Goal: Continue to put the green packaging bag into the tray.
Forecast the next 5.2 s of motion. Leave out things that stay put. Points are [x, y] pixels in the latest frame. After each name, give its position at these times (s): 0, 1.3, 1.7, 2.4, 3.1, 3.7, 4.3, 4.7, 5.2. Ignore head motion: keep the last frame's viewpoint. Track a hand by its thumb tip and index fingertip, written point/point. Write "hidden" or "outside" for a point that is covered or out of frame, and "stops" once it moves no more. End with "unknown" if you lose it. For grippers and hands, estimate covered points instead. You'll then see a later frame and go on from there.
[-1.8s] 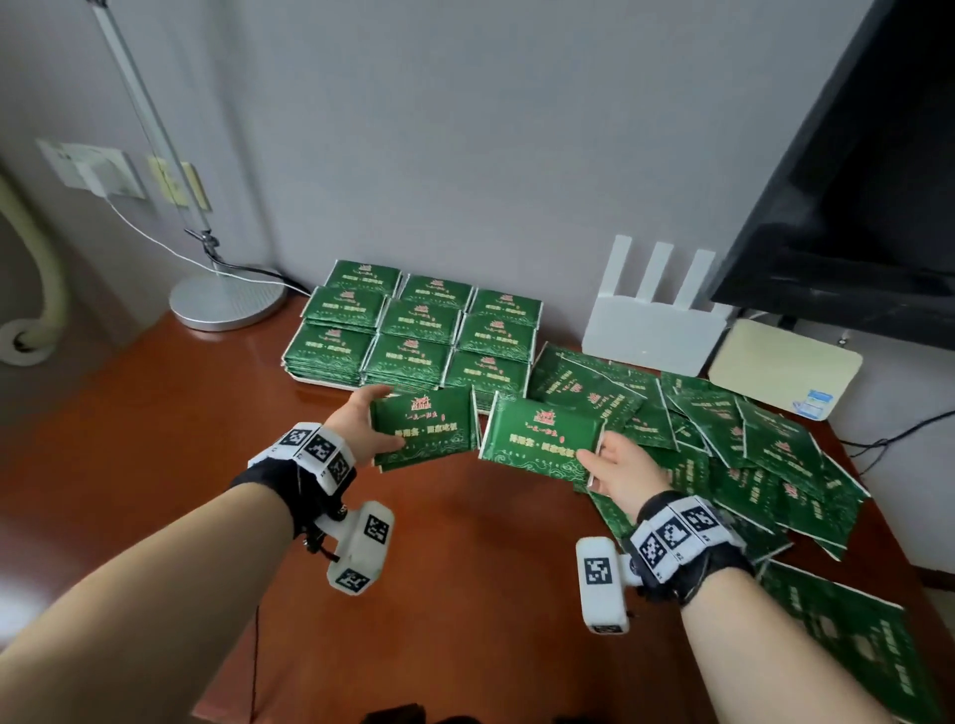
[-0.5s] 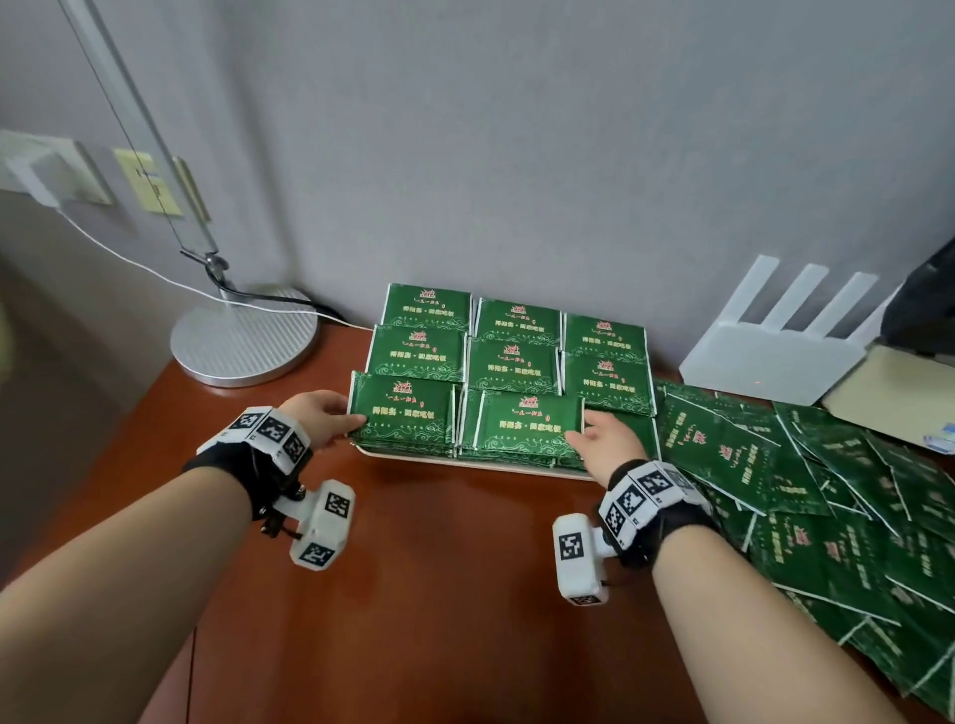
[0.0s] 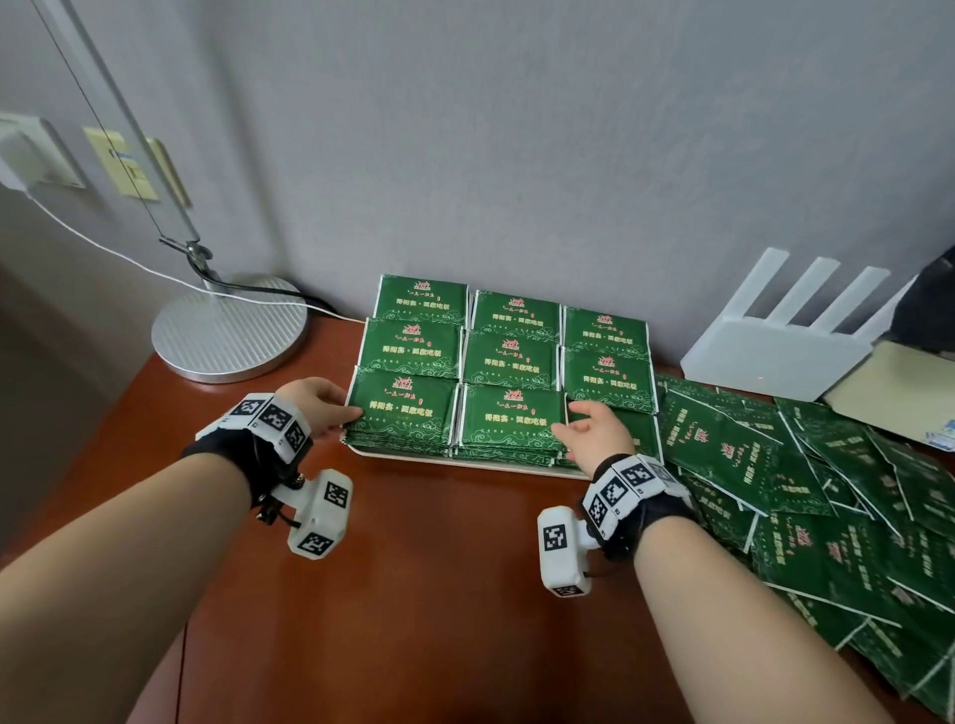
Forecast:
green packaging bag: hidden [882, 586] [882, 577] [889, 714] outside outside [851, 687] [822, 718] [561, 497]
green packaging bag: outside outside outside outside outside outside outside outside [804, 522]
left hand: [360, 410]/[351, 407] [841, 657]/[815, 582] [854, 634]/[838, 554] outside/[803, 667] [837, 722]/[788, 687] [806, 719]/[800, 675] [775, 683]/[752, 648] [726, 679]/[754, 666] [499, 494]/[497, 496]
right hand: [552, 421]/[568, 403] outside outside outside outside outside outside outside [810, 536]/[803, 529]

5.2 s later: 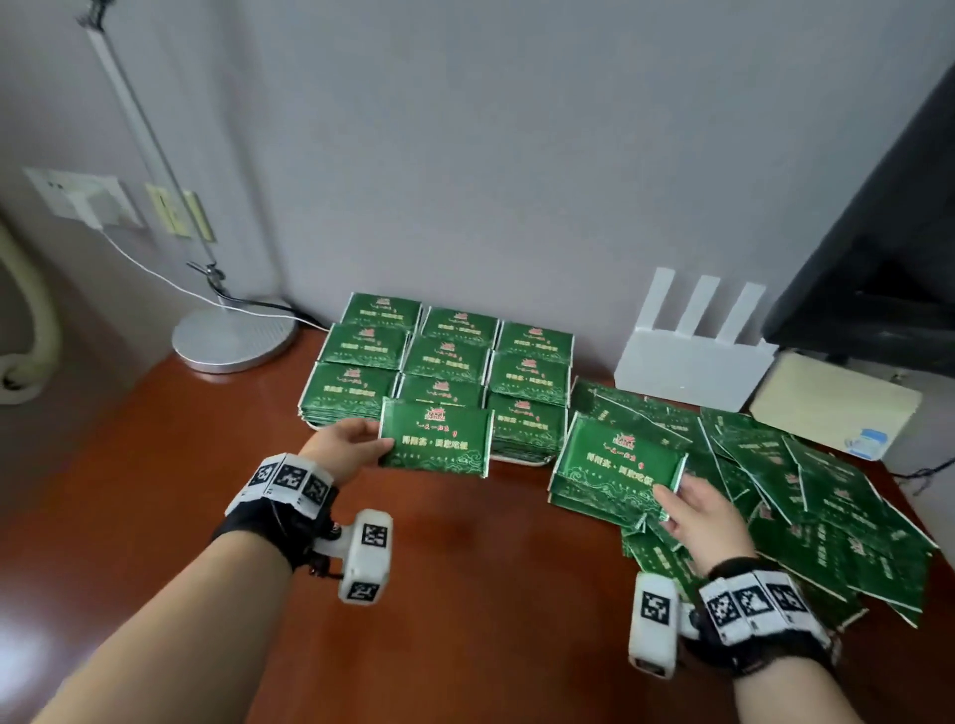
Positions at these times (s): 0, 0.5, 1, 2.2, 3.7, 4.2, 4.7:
green packaging bag: [436, 437] [378, 321] [380, 310] [384, 315] [368, 308] stops
green packaging bag: [622, 460] [538, 413] [531, 416] stops
left hand: [394, 440]/[391, 439] [338, 325]/[336, 328] [343, 304]/[341, 302] [343, 298]/[335, 294] [779, 486]/[742, 460] [760, 477]/[717, 440] [763, 473]/[729, 444]
right hand: [651, 486]/[644, 479] [569, 416]/[581, 410] [563, 418]/[578, 414] [566, 420]/[570, 417] [856, 531]/[841, 523] [855, 532]/[874, 502] [850, 534]/[846, 499]

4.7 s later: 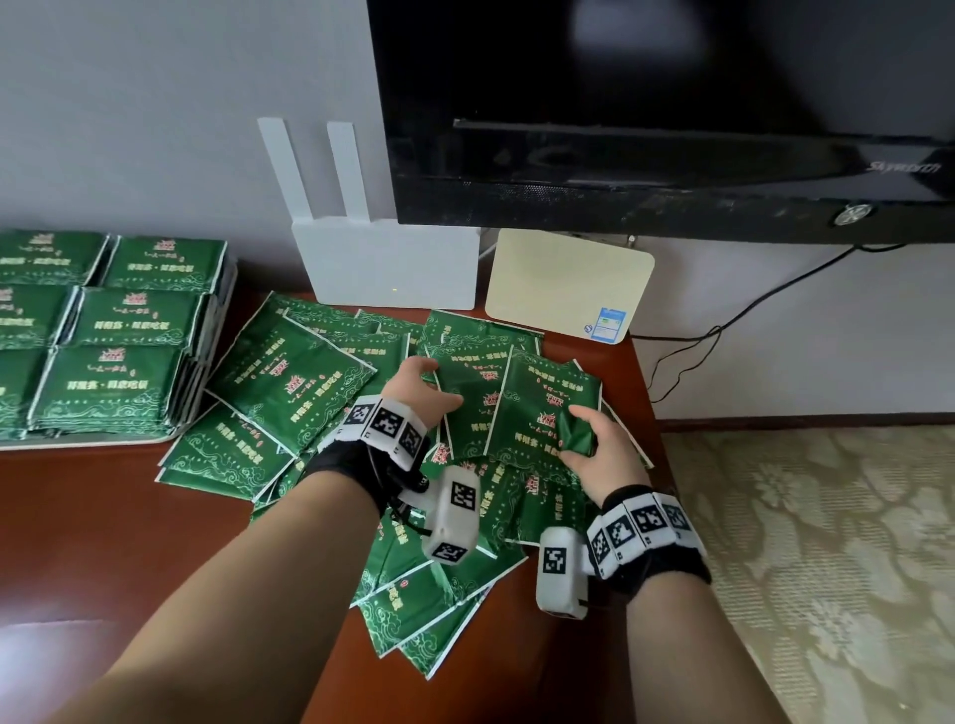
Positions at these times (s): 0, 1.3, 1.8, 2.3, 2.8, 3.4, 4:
green packaging bag: [470, 396] [350, 449] [387, 440] [391, 429] [252, 423] outside [8, 243]
green packaging bag: [543, 412] [515, 493] [517, 447] [538, 423] [491, 399] [164, 307] [168, 264]
left hand: [457, 398]/[435, 363] [328, 477]/[326, 461] [329, 440]/[338, 434] [355, 461]/[359, 444] [194, 460]/[195, 459] outside outside
right hand: [559, 450]/[568, 405] [549, 494]/[552, 441] [552, 462]/[547, 437] [559, 459]/[561, 451] [524, 438]/[527, 409] [181, 340]/[224, 320] [187, 262]/[208, 265]

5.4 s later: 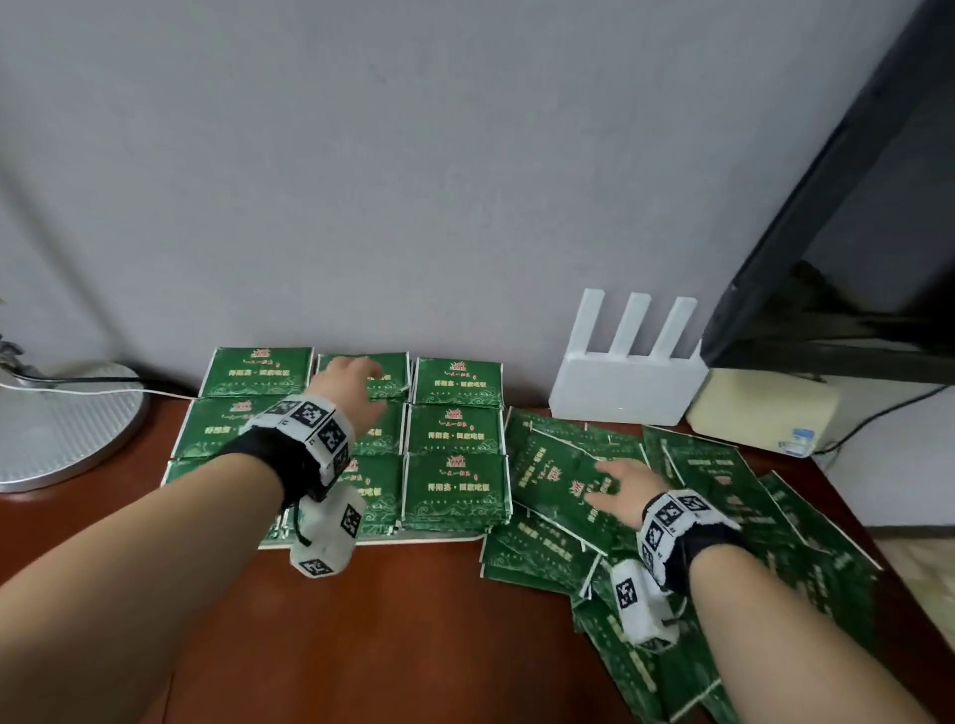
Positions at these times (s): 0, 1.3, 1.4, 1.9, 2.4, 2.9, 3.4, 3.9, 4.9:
green packaging bag: [564, 482] [549, 629] [566, 643] [555, 646] [573, 626] [588, 677] [553, 668] [522, 627] [321, 419]
green packaging bag: hidden [631, 588] [651, 602] [674, 635] [718, 634] [721, 648] [705, 651] [703, 613] [493, 434]
left hand: [384, 404]/[382, 370] [588, 714]/[538, 636] outside/[555, 623] [536, 717]/[507, 664] [558, 698]/[529, 664] outside/[563, 701] [540, 703]/[529, 676] [507, 682]/[493, 668] [277, 432]/[258, 441]
right hand: [584, 491]/[594, 461] [662, 660]/[663, 629] [661, 686]/[653, 634] [711, 662]/[686, 591] [751, 627]/[738, 608] [769, 646]/[763, 622] [755, 666]/[737, 635] [739, 636]/[739, 647] [528, 439]/[529, 438]

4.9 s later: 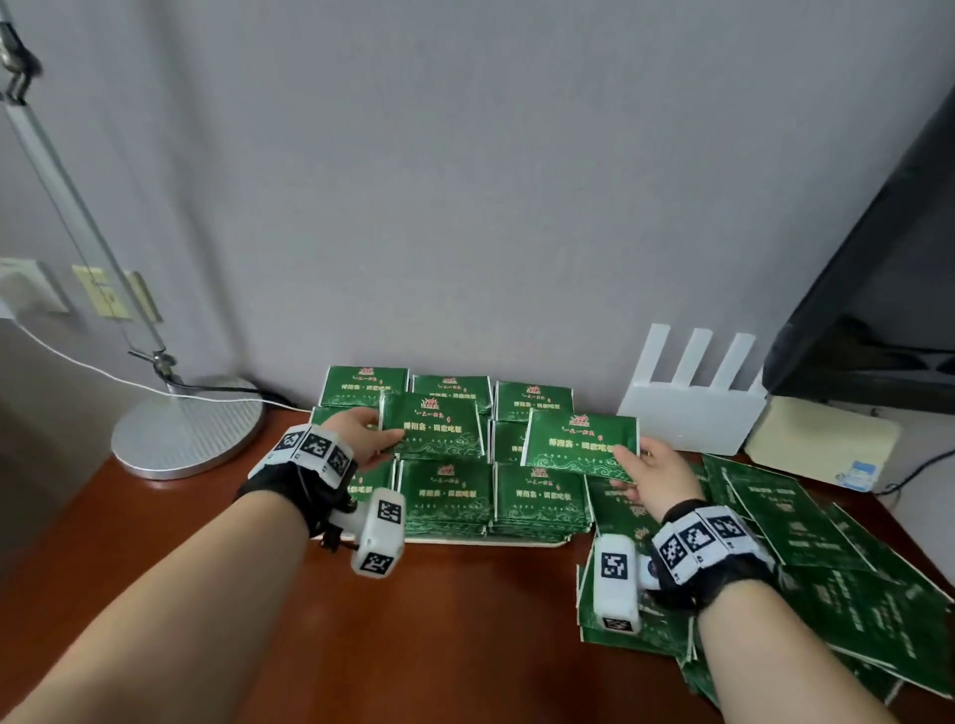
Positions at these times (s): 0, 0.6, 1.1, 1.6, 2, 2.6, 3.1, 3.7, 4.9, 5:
green packaging bag: [431, 424] [444, 434] stops
green packaging bag: [580, 442] [540, 437] stops
green packaging bag: [619, 512] [619, 512] [619, 512] [619, 512] [619, 512] [630, 537] [657, 589] [681, 601] [657, 619] [655, 623]
green packaging bag: [791, 522] [791, 522] [791, 522] [791, 522] [791, 522] [791, 522] [779, 511] [802, 589] [823, 632] [811, 629]
left hand: [402, 431]/[388, 437] [407, 438]/[401, 432] [405, 442]/[402, 435] [439, 455]/[428, 425] [575, 577]/[573, 546] [688, 607]/[645, 546] [684, 627]/[658, 597] [712, 618]/[660, 552] [680, 664]/[657, 627] [677, 670]/[654, 631]
right hand: [613, 446]/[611, 447] [568, 435]/[569, 438] [566, 441]/[573, 431] [664, 482]/[674, 456] [779, 641]/[782, 595] [828, 632]/[811, 605] [817, 543]/[830, 521] [859, 595]/[859, 538] [875, 644]/[856, 606] [864, 649]/[849, 607]

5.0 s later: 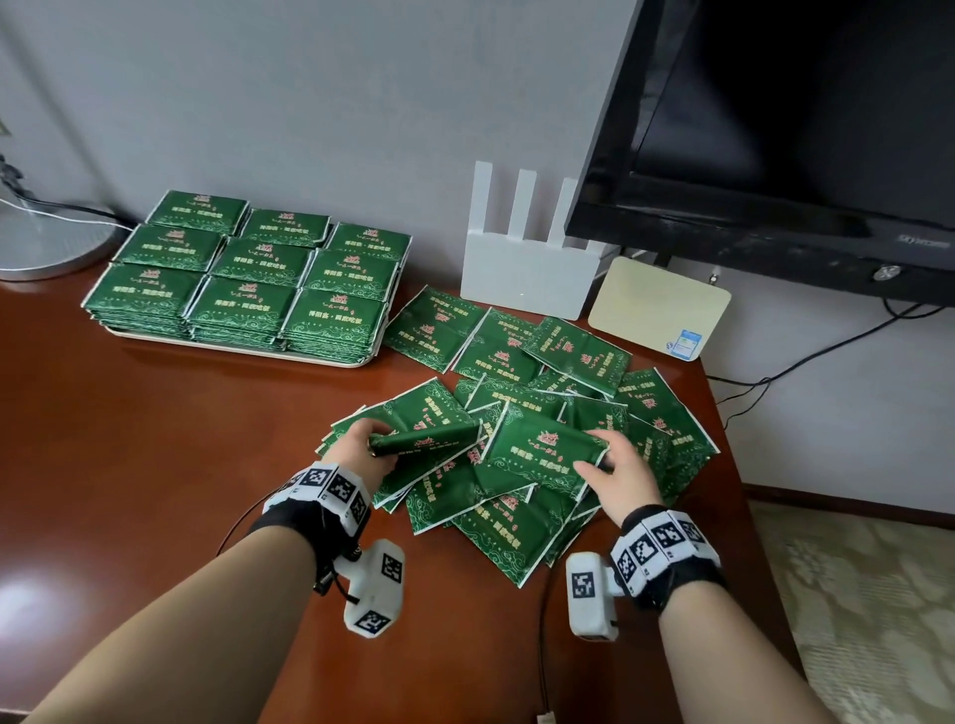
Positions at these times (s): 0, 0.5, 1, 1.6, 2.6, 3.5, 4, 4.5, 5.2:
green packaging bag: [424, 439] [427, 435] [414, 398] [223, 319] [159, 288] [167, 296] [136, 283] stops
green packaging bag: [545, 449] [548, 443] [567, 401] [363, 325] [232, 293] [236, 305] stops
green packaging bag: [415, 409] [415, 409] [415, 409] [415, 409] [415, 409] [415, 409] [415, 409] [415, 409] [405, 436]
green packaging bag: [455, 487] [455, 487] [455, 487] [455, 487] [455, 487] [455, 487] [455, 487] [455, 487] [479, 461]
left hand: [390, 456]/[389, 430] [390, 453]/[390, 431] [370, 411]/[372, 401] [158, 318]/[154, 329] [90, 283]/[98, 281] [93, 288]/[88, 281] [106, 291]/[102, 251] [313, 401]/[330, 376] [351, 461]/[359, 404]
right hand: [575, 463]/[583, 434] [574, 461]/[579, 444] [596, 426]/[593, 418] [399, 337]/[403, 320] [260, 296]/[264, 282] [254, 309]/[272, 296] [302, 329]/[325, 308] [527, 471]/[552, 447] [513, 463]/[539, 435]

